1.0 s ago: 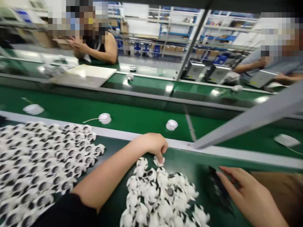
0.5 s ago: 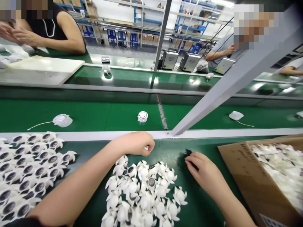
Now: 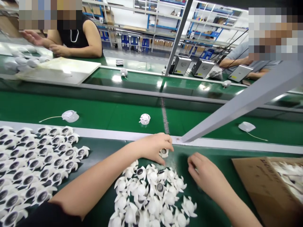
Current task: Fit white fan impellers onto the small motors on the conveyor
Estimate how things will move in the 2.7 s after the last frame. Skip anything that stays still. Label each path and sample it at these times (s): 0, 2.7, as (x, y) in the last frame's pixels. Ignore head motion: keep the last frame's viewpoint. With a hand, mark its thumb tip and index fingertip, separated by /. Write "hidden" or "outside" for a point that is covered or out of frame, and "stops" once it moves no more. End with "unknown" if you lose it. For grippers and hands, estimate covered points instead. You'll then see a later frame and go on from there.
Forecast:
small white motor with wire: (246, 127) (159, 149)
left hand: (165, 165)/(173, 154) (164, 148)/(167, 141)
right hand: (190, 163)/(190, 167) (167, 157)/(165, 154)

